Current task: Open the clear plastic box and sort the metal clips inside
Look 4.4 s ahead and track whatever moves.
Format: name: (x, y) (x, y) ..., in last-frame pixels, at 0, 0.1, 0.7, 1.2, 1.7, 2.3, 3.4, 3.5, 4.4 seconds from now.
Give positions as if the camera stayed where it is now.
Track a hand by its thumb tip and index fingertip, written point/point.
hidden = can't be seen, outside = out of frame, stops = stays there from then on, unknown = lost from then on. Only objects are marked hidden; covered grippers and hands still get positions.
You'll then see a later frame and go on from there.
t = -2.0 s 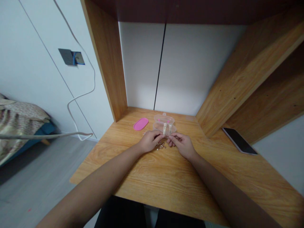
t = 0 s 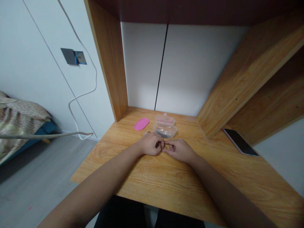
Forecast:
bunch of gold metal clips: (162, 146) (163, 146) (164, 146) (164, 145) (165, 137) (168, 136) (167, 135) (167, 135) (166, 132)
left hand: (159, 148)/(163, 148) (160, 149)/(164, 149) (161, 151)/(166, 148) (164, 149)/(166, 147) (169, 142)/(165, 137) (169, 142)/(170, 138) (169, 140)/(165, 136) (169, 141)/(165, 136) (166, 133)/(164, 133)
right hand: (164, 150)/(164, 148) (164, 151)/(164, 148) (165, 148)/(170, 152) (166, 154)/(168, 149) (167, 145)/(167, 143) (171, 139)/(171, 137) (171, 136)/(172, 133) (171, 137)/(172, 132) (174, 134)/(173, 133)

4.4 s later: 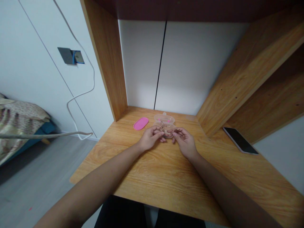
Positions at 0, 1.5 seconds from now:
right hand: (173, 133)/(173, 133) (170, 136)/(167, 136)

